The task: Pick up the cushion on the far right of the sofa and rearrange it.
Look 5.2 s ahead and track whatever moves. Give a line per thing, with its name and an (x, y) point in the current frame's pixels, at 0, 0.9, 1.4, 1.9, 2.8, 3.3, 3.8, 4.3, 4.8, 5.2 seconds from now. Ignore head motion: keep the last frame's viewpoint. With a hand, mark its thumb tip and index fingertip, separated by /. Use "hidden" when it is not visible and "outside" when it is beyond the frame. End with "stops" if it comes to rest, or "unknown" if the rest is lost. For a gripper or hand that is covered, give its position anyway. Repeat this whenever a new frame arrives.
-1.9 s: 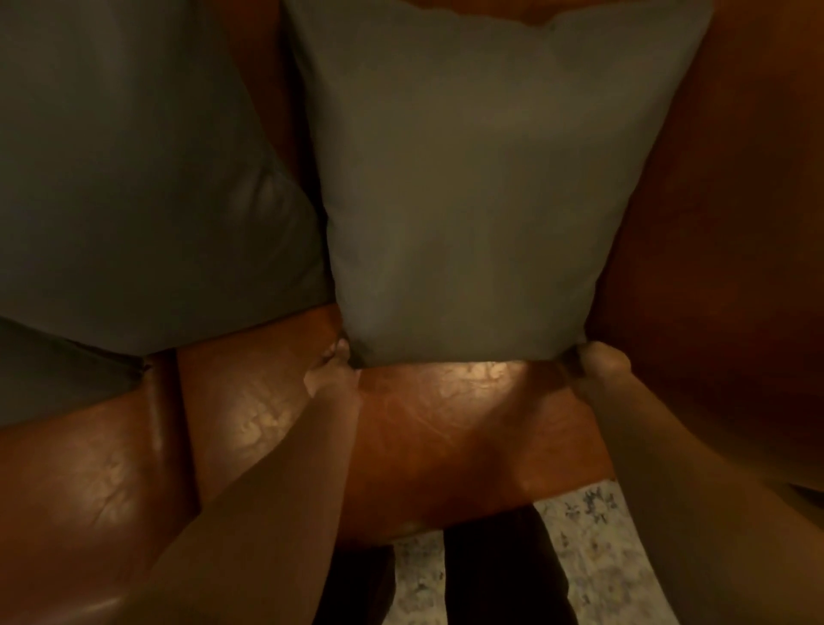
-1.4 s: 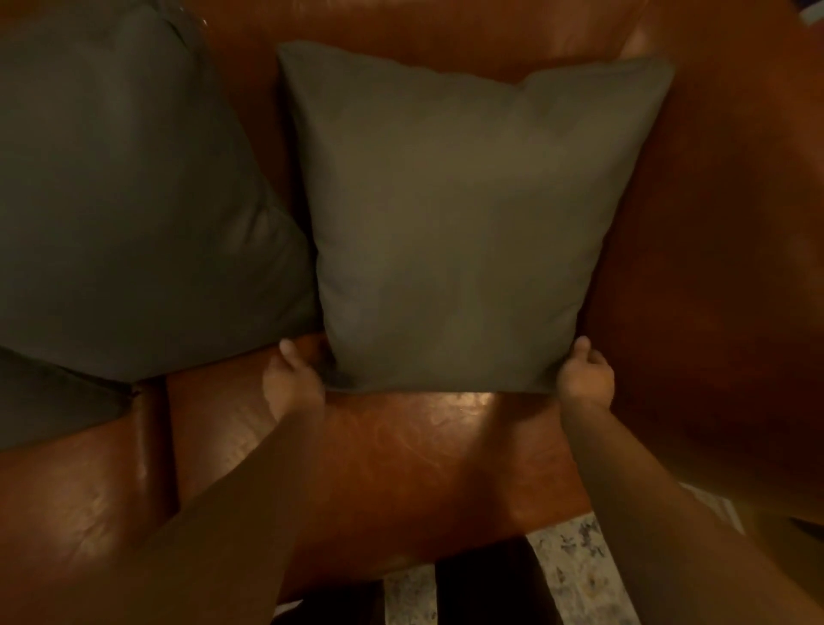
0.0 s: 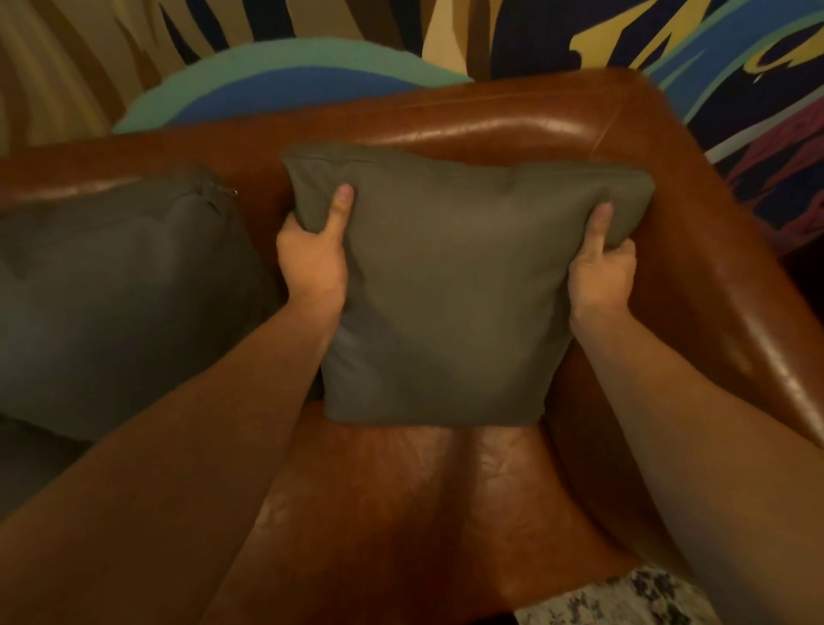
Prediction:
gray-green square cushion: (457, 286) (449, 283) (451, 286) (446, 288) (439, 287) (442, 287) (447, 276) stops
left hand: (348, 188)/(334, 201) (450, 218)/(442, 180) (417, 196)/(395, 144) (375, 194)/(357, 143) (444, 310)/(436, 259) (416, 340)/(403, 291) (374, 354)/(348, 312) (385, 372)/(367, 332) (407, 369)/(389, 330) (349, 420)/(320, 390)
right hand: (599, 200)/(596, 226) (461, 207)/(460, 166) (548, 174)/(576, 135) (546, 227)/(575, 178) (464, 290)/(490, 246) (497, 336)/(540, 305) (530, 363)/(575, 339) (500, 359)/(541, 329) (446, 375)/(478, 339) (504, 410)/(545, 391)

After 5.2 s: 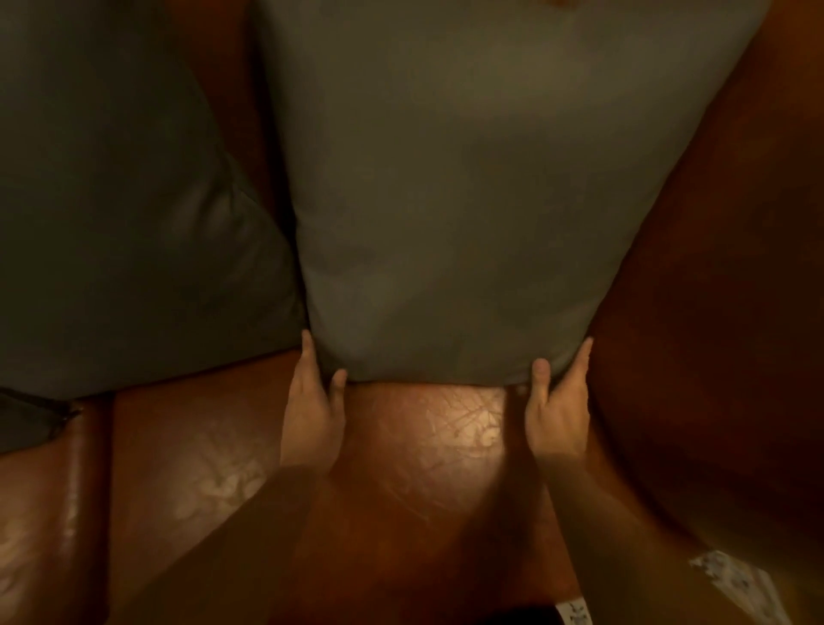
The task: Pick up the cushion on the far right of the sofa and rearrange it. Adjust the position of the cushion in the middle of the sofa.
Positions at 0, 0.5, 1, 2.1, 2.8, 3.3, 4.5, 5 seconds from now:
gray-green square cushion: (474, 174) (472, 174) (482, 194) (508, 213) stops
gray-green square cushion: (103, 200) (103, 200) (103, 200) (103, 200) (103, 200) (103, 200) (89, 209) (95, 216)
left hand: (340, 368)/(304, 330) (312, 364)/(306, 363) (314, 368)/(304, 357) outside unknown
right hand: (542, 356)/(591, 335) (567, 375)/(577, 343) (562, 378)/(578, 353) outside unknown

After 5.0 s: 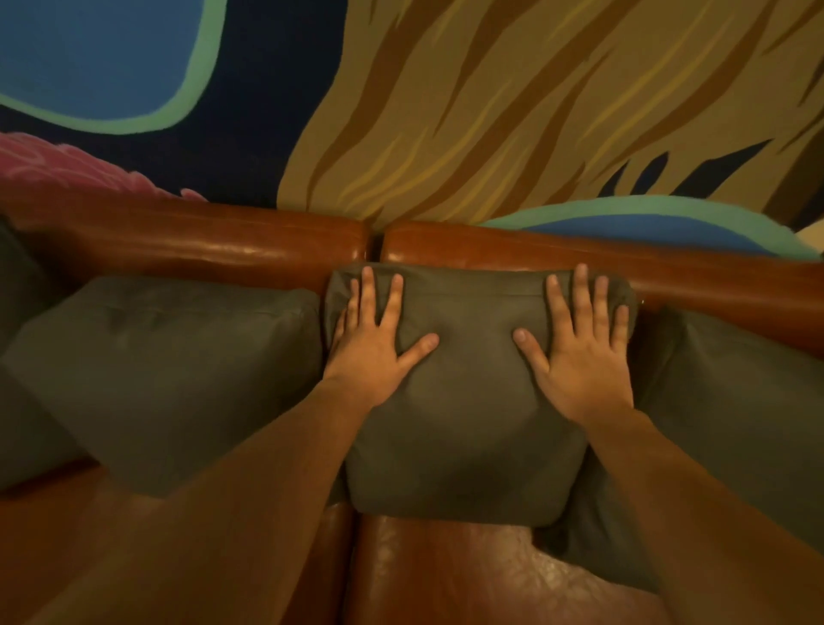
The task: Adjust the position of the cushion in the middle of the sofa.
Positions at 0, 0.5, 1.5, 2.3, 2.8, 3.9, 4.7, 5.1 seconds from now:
gray-green square cushion: (472, 389) (470, 395) (467, 403) (480, 390) (466, 386) (469, 377) (463, 410) (460, 428)
left hand: (433, 335)/(395, 275) (475, 367)/(457, 304) (413, 337)/(369, 285) (340, 267)/(334, 256) (348, 442)/(340, 424) (322, 483)/(345, 481) unknown
right hand: (522, 330)/(556, 276) (485, 342)/(507, 292) (538, 337)/(574, 288) (661, 310)/(668, 311) (597, 469)/(588, 452) (591, 525)/(570, 529) unknown

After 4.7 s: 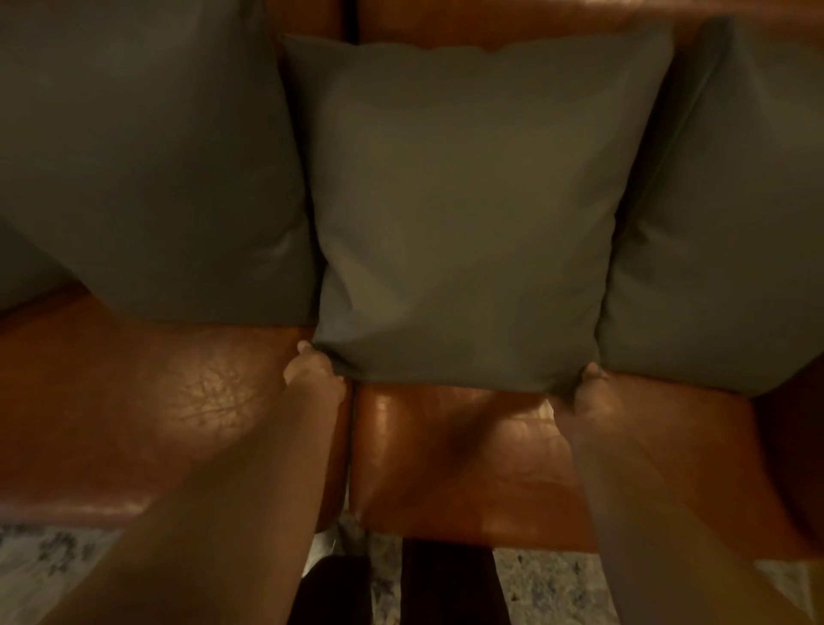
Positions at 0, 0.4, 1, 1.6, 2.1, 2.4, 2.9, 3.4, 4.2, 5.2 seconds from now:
gray-green square cushion: (469, 201) (469, 220) (482, 168) (479, 164) (481, 112) (473, 140) (473, 139) (468, 142) (479, 158) (452, 210)

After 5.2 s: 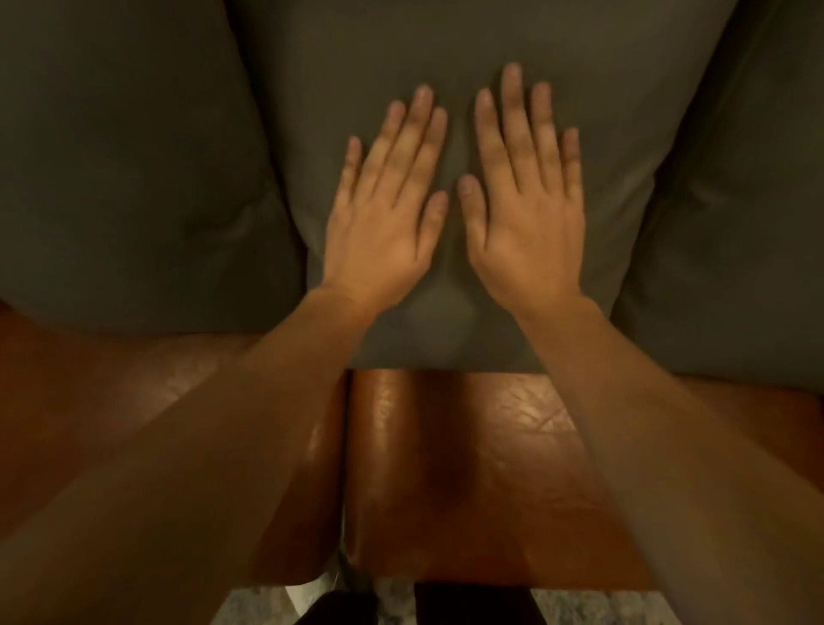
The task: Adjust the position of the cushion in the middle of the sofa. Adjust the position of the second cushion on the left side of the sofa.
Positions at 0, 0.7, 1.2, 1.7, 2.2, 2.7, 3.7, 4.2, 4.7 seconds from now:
gray-green square cushion: (466, 148) (464, 151) (464, 161) (468, 169) (478, 191) stops
left hand: (435, 185)/(424, 111) (422, 267)/(393, 203) (428, 297)/(376, 240) (367, 303)/(316, 258) (319, 308)/(298, 254) outside unknown
right hand: (474, 169)/(497, 93) (481, 241)/(512, 174) (458, 285)/(513, 227) (546, 314)/(617, 276) (531, 308)/(589, 283) (72, 156)/(221, 231) unknown

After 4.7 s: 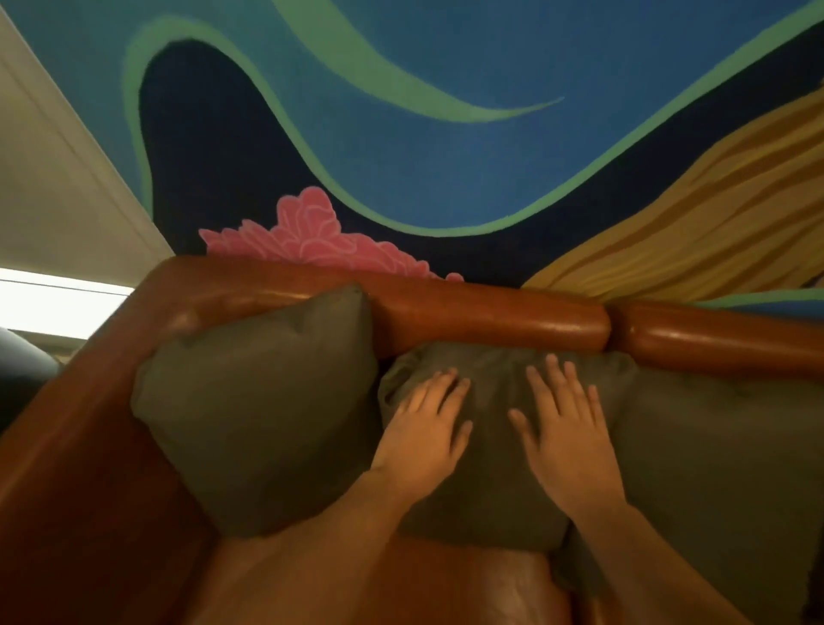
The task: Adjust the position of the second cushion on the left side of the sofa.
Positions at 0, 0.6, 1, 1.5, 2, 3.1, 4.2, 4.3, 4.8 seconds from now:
gray-green square cushion: (496, 441) (494, 432) (493, 434) (490, 433) (489, 430) (486, 427) (483, 404) stops
left hand: (470, 419)/(464, 375) (478, 405)/(463, 359) (465, 408)/(451, 361) (479, 390)/(474, 352) (449, 373)/(437, 335) (379, 327)/(376, 325) (383, 455)/(384, 462) (378, 449)/(380, 459) (371, 528)/(374, 508)
right hand: (516, 411)/(534, 373) (503, 399)/(532, 359) (506, 414)/(532, 373) (484, 387)/(492, 349) (539, 372)/(558, 337) (620, 346)/(626, 357) (571, 493)/(576, 490) (572, 492)/(575, 494) (557, 564)/(560, 534)

